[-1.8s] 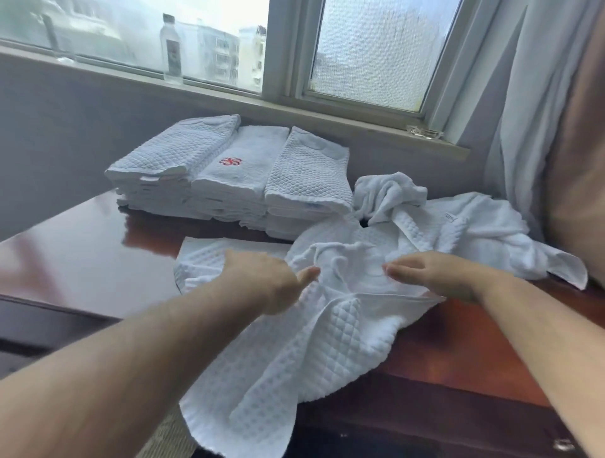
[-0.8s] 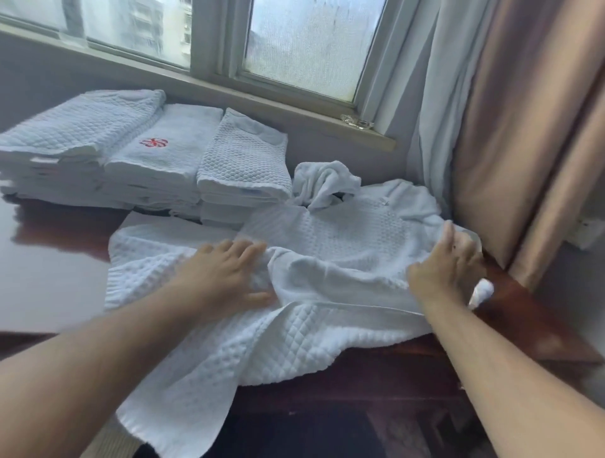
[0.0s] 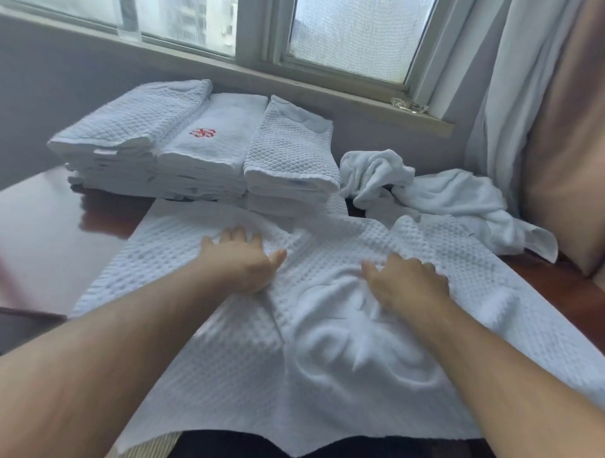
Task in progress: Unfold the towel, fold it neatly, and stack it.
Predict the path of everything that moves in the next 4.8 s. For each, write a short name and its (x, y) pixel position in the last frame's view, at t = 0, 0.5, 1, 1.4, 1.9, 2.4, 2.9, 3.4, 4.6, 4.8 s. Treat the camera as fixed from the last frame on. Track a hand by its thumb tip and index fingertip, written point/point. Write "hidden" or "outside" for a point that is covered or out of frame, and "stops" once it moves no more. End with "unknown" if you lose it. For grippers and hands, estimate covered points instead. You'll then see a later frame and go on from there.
white waffle-textured towel with embossed emblem: (336, 321) (346, 330) (375, 322) (380, 316) (370, 309) (351, 295) (341, 294) (327, 298) (333, 323) (336, 316)
left hand: (283, 248)/(256, 230) (310, 278)/(316, 256) (357, 272)/(359, 259) (219, 236)/(226, 230) (196, 204)/(191, 200) (180, 158)/(186, 154) (141, 204)/(149, 201) (93, 242)/(114, 217) (361, 264)/(359, 261) (368, 269)/(363, 262)
right hand: (369, 259)/(391, 259) (454, 246)/(457, 252) (420, 261)/(435, 256) (270, 262)/(275, 259) (261, 259)/(257, 248) (229, 277)/(239, 245) (236, 283)/(248, 262) (245, 260)/(237, 241) (405, 225)/(418, 236) (419, 240)/(424, 246)

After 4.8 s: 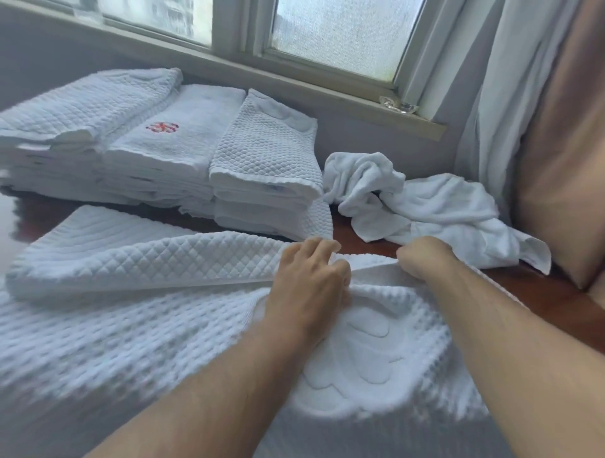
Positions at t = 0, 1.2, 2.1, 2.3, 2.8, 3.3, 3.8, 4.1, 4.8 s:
white waffle-textured towel with embossed emblem: (317, 340) (313, 345) (316, 340) (322, 342) (316, 342) (322, 349) (327, 347) (323, 346) (322, 349)
left hand: (353, 289)/(347, 280) (365, 289)/(355, 281) (348, 296)/(349, 286) (338, 312)/(352, 299) (361, 296)/(347, 292) (365, 301)/(344, 295) (371, 297)/(345, 292) (372, 282)/(342, 281) (367, 290)/(344, 282)
right hand: (409, 251)/(415, 257) (514, 273)/(530, 259) (553, 265)/(534, 252) (479, 287)/(520, 300) (506, 274)/(517, 275) (495, 278)/(512, 294) (569, 280)/(535, 276) (578, 265)/(543, 252) (541, 276)/(521, 281)

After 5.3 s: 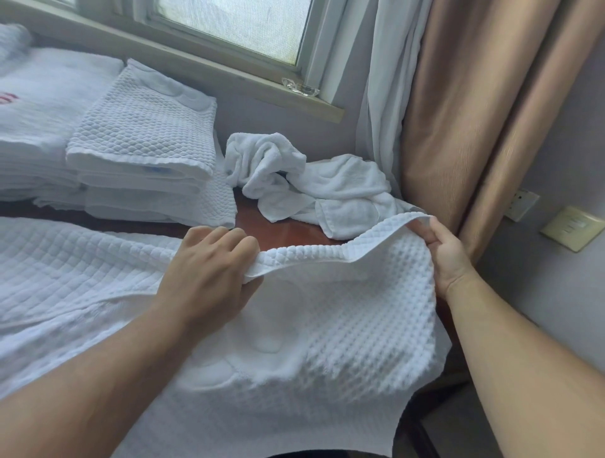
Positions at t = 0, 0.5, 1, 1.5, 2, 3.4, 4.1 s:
left hand: (261, 267)/(240, 264) (262, 264)/(242, 263) (262, 280)/(250, 269) (270, 281)/(258, 279) (260, 281)/(251, 284) (255, 249)/(244, 268) (264, 275)/(255, 267)
right hand: (425, 220)/(395, 227) (438, 237)/(428, 233) (365, 236)/(387, 289) (415, 242)/(407, 236) (424, 251)/(417, 266) (436, 264)/(461, 266) (384, 255)/(408, 226)

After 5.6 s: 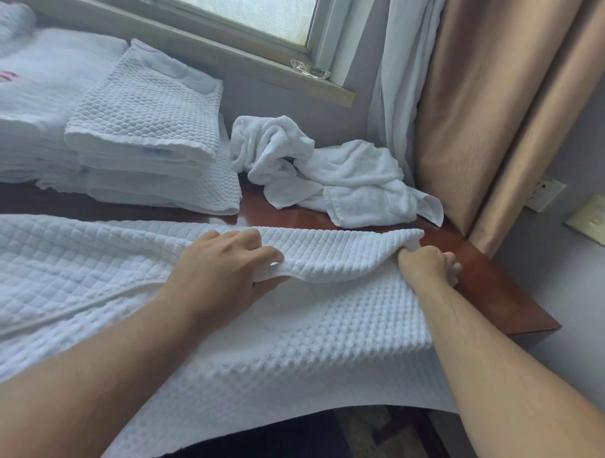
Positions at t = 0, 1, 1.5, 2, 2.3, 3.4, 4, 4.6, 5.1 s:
white waffle-textured towel with embossed emblem: (236, 321) (238, 323) (234, 320) (216, 306) (212, 306) (188, 327) (191, 320) (163, 318) (146, 318)
left hand: (286, 273)/(275, 263) (291, 268)/(244, 284) (289, 271)/(237, 287) (211, 275)/(211, 256) (98, 263)/(113, 206) outside outside outside outside
right hand: (404, 245)/(421, 259) (459, 266)/(467, 245) (445, 279)/(431, 271) (361, 254)/(365, 239) (224, 217)/(227, 244) outside/(18, 246) (60, 267)/(102, 224) (0, 297)/(19, 300) outside

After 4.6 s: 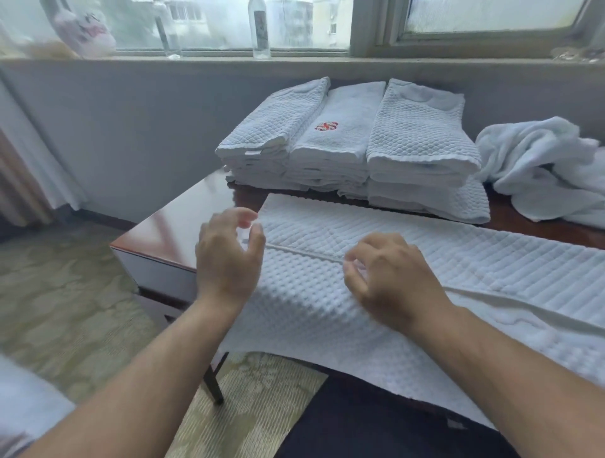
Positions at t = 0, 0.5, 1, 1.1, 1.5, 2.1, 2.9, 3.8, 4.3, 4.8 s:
white waffle-textured towel with embossed emblem: (444, 302) (423, 299) (457, 301) (461, 298) (460, 282) (440, 268) (480, 282) (469, 271) (456, 266) (460, 270)
left hand: (255, 222)/(253, 215) (225, 306)/(238, 325) (212, 293)/(244, 264) (233, 283)/(251, 250) (259, 190)/(261, 208) (285, 192)/(279, 203) (449, 238)/(449, 226) outside/(585, 263) outside/(580, 234) (596, 249)/(569, 236)
right hand: (348, 261)/(347, 266) (286, 339)/(302, 301) (341, 317)/(351, 327) (337, 285)/(360, 298) (362, 275)/(401, 282) (385, 219)/(408, 227) (541, 315)/(566, 332) outside outside outside

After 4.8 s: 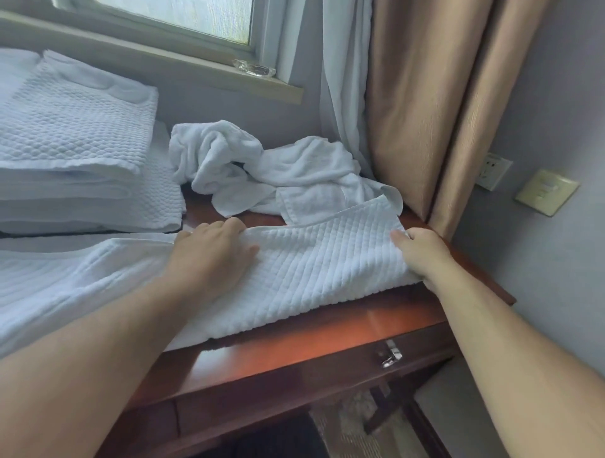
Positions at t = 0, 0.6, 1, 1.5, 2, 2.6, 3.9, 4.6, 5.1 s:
white waffle-textured towel with embossed emblem: (156, 288) (160, 296) (174, 292) (165, 296) (141, 290) (161, 290) (152, 302) (128, 305) (75, 332)
left hand: (253, 238)/(242, 228) (189, 233)/(159, 249) outside outside outside outside outside outside outside
right hand: (394, 231)/(400, 252) (262, 252)/(267, 259) (71, 288)/(99, 290) (69, 256)/(102, 252) (84, 236)/(100, 254) (8, 296)/(37, 252) outside outside outside

